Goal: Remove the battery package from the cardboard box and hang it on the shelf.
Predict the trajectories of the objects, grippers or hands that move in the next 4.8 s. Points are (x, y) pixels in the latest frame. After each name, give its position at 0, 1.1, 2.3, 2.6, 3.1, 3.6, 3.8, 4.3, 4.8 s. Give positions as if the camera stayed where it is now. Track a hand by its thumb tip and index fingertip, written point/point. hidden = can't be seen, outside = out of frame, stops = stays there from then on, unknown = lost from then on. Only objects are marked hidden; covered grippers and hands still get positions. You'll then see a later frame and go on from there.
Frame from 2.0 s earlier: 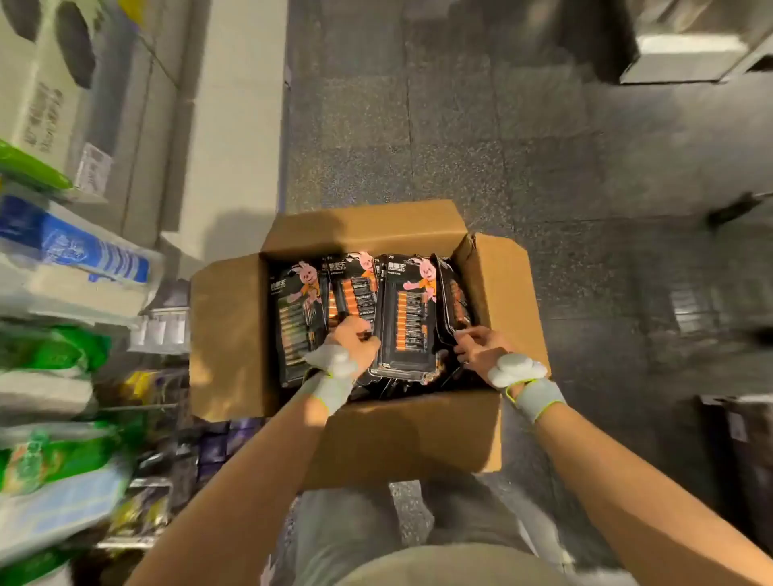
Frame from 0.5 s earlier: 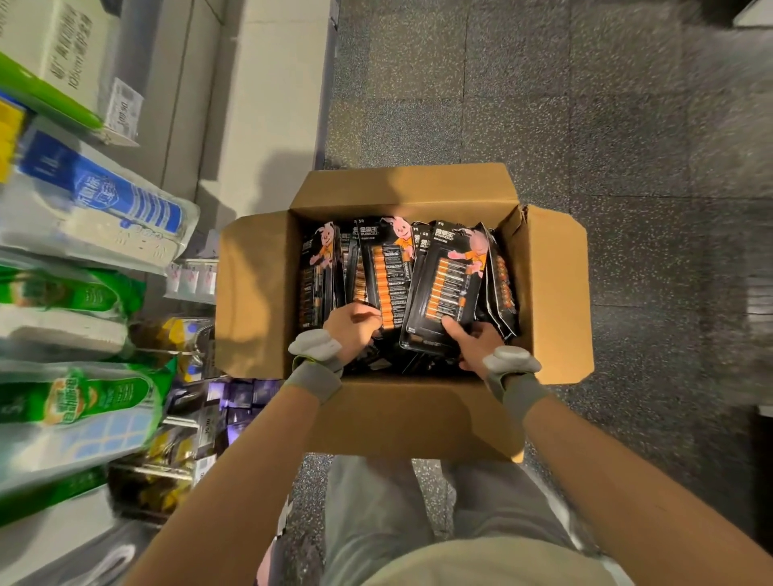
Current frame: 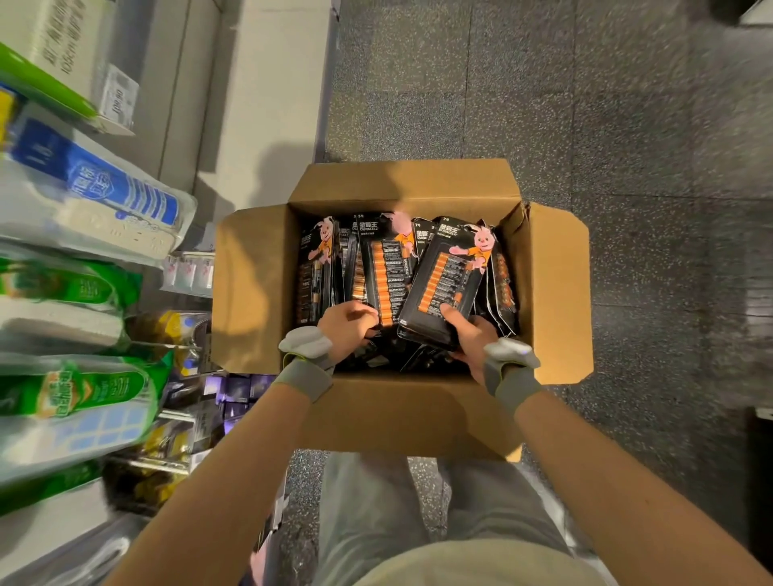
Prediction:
black Duracell AAA battery pack: (446, 285) (318, 301) (286, 299) (279, 317) (74, 444) hidden hidden hidden hidden
black Duracell AA battery pack: hidden (388, 274) (375, 277) (368, 282) (222, 359) hidden hidden hidden hidden
left hand: (373, 318)/(380, 317) (326, 302)/(309, 299) (291, 297)/(276, 289) (288, 311)/(269, 306) (80, 453)/(65, 441) unknown
right hand: (440, 303)/(444, 323) (406, 302)/(416, 295) (368, 303)/(423, 281) (361, 305)/(399, 282) (243, 384)/(252, 341) unknown

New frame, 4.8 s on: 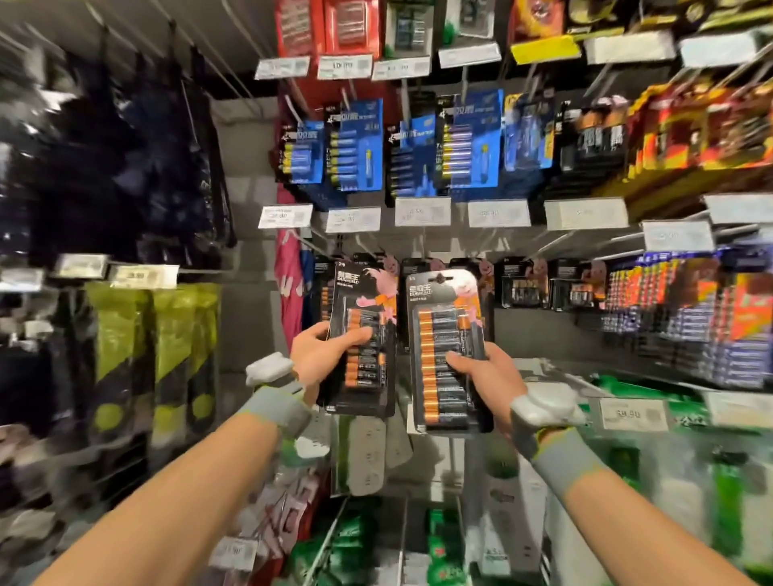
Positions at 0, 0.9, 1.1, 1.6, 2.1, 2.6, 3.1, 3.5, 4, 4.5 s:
black Duracell AAA battery pack: (362, 340) (351, 316) (356, 309) (361, 306) (362, 306) (368, 305) (386, 308) (432, 313) (492, 322) (495, 307)
black Duracell AA battery pack: hidden hidden hidden hidden hidden hidden (356, 300) (394, 310) (422, 334) (422, 317)
black Duracell AA battery pack: (446, 352) (421, 305) (423, 305) (427, 302) (427, 304) (427, 305) (430, 289) hidden hidden hidden
left hand: (372, 333)/(359, 330) (362, 308)/(351, 307) (365, 303)/(355, 302) (371, 303)/(364, 301) (372, 303)/(366, 302) (374, 304)/(369, 304) (390, 298)/(375, 304) (431, 296)/(415, 309) (435, 326)/(430, 323) (433, 307)/(427, 305)
right hand: (445, 353)/(451, 349) (416, 302)/(430, 301) (421, 300)/(450, 295) (422, 296)/(441, 310) (425, 297)/(440, 309) (419, 297)/(435, 321) (431, 302)/(431, 311) (439, 310)/(458, 326) (502, 320)/(508, 321) (506, 309)/(511, 308)

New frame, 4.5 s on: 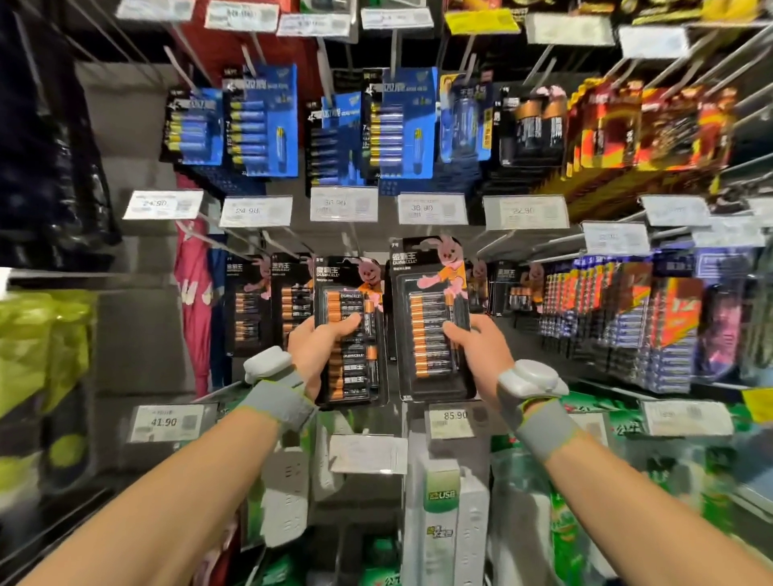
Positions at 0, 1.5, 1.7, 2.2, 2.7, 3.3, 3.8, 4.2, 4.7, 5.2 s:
black Duracell AAA battery pack: (432, 319) (418, 309) (414, 309) (411, 310) (408, 310) (407, 293) stops
black Duracell AA battery pack: (350, 331) (350, 322) (349, 320) (351, 322) (349, 322) (337, 325) (344, 318) (342, 313) (348, 309) (354, 309)
left hand: (362, 319)/(356, 317) (359, 303)/(339, 316) (362, 312)/(349, 319) (361, 311)/(347, 316) (358, 309)/(353, 315) (337, 300)/(341, 305) (341, 291)/(349, 296) (337, 288)/(337, 295) (334, 299)/(321, 300) (341, 309)/(328, 302)
right hand: (445, 320)/(451, 318) (418, 299)/(440, 317) (420, 306)/(430, 313) (415, 308)/(427, 318) (419, 312)/(427, 316) (346, 325)/(361, 335) (354, 308)/(372, 324) (357, 306)/(367, 324) (360, 304)/(383, 315) (370, 312)/(376, 309)

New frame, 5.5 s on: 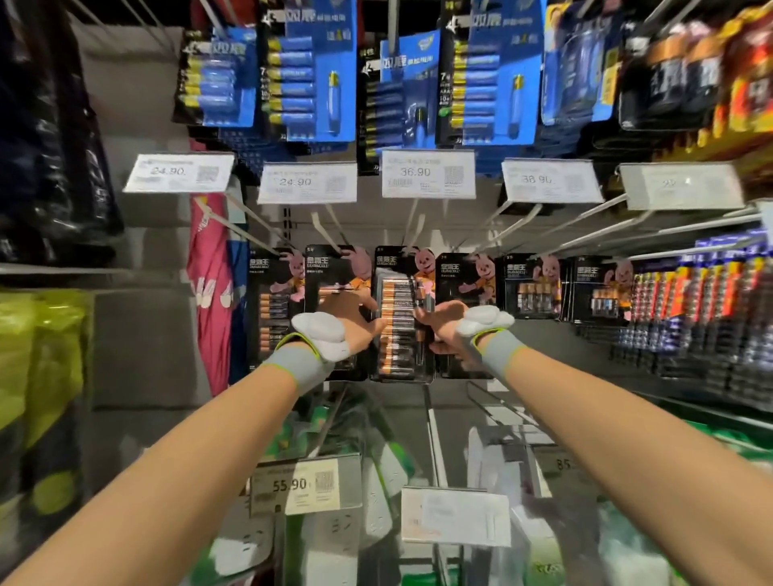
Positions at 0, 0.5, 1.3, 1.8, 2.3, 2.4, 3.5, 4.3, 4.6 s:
left hand: (386, 320)/(376, 312) (390, 334)/(381, 305) (445, 360)/(452, 362) outside unknown
right hand: (415, 307)/(421, 318) (417, 312)/(432, 319) (491, 349)/(489, 355) outside unknown

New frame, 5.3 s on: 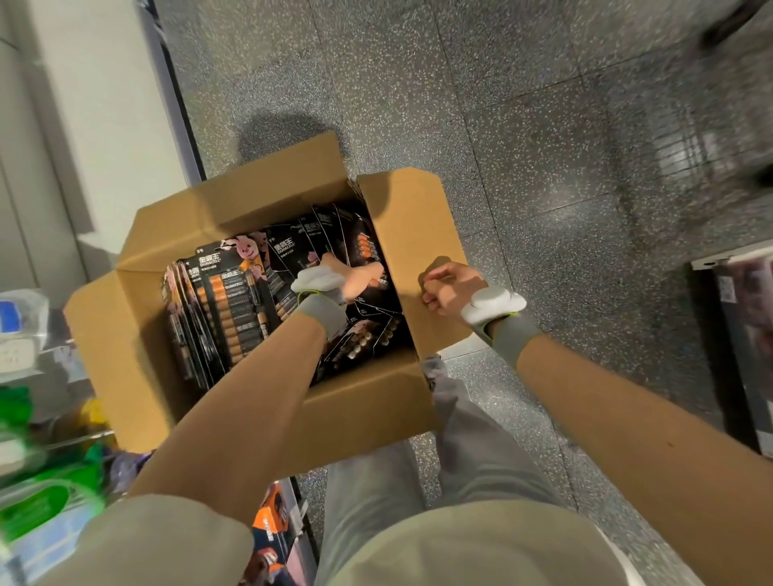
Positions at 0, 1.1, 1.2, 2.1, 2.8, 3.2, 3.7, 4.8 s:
black Duracell twelve-battery pack: hidden (104, 439) (67, 518) outside hidden hidden hidden hidden
black Duracell twelve-battery pack: hidden (7, 462) outside outside hidden hidden hidden hidden
left hand: (381, 267)/(339, 266) (151, 457)/(121, 435) (106, 547)/(101, 507) outside unknown
right hand: (430, 285)/(425, 280) (93, 460)/(129, 409) (46, 550)/(93, 477) outside unknown

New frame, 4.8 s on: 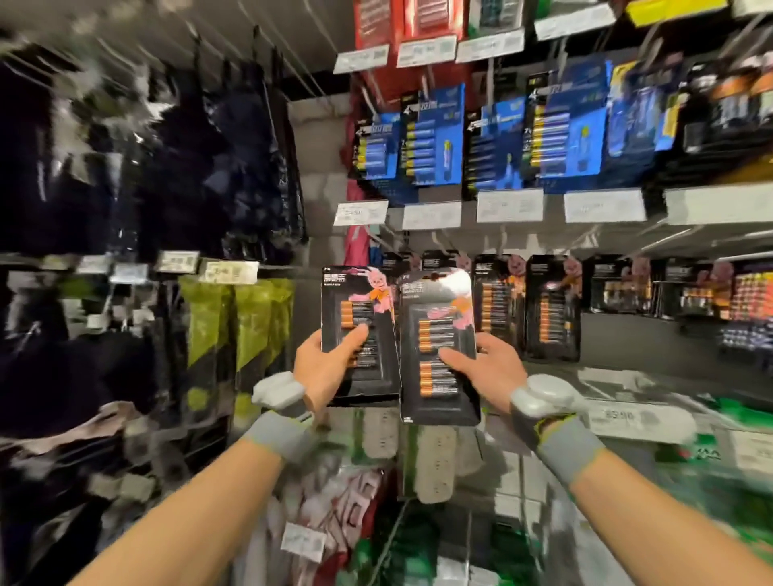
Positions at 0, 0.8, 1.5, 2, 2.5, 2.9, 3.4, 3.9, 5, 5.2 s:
black Duracell twelve-battery pack: (438, 348) (362, 284) (392, 295) (393, 294) (393, 293) (393, 293) (393, 293) (393, 293) hidden hidden
black Duracell twelve-battery pack: (361, 332) (297, 296) (323, 301) (331, 301) (328, 308) (368, 310) (431, 329) (479, 335) (360, 290) (358, 291)
black Duracell twelve-battery pack: hidden hidden hidden hidden hidden hidden (403, 300) (420, 324) (315, 294) (313, 292)
left hand: (367, 327)/(362, 331) (303, 290)/(294, 288) (326, 300)/(318, 297) (333, 300)/(327, 296) (331, 302)/(326, 303) (370, 304)/(371, 305) (428, 312)/(426, 322) (436, 336)/(431, 329) (317, 297)/(314, 287) (315, 292)/(311, 283)
right hand: (442, 350)/(451, 345) (362, 285)/(371, 282) (390, 293)/(406, 294) (391, 299)/(409, 303) (385, 310)/(396, 317) (390, 307)/(392, 325) (430, 337)/(457, 354) (472, 344)/(497, 354) (365, 306)/(376, 298) (363, 307)/(371, 300)

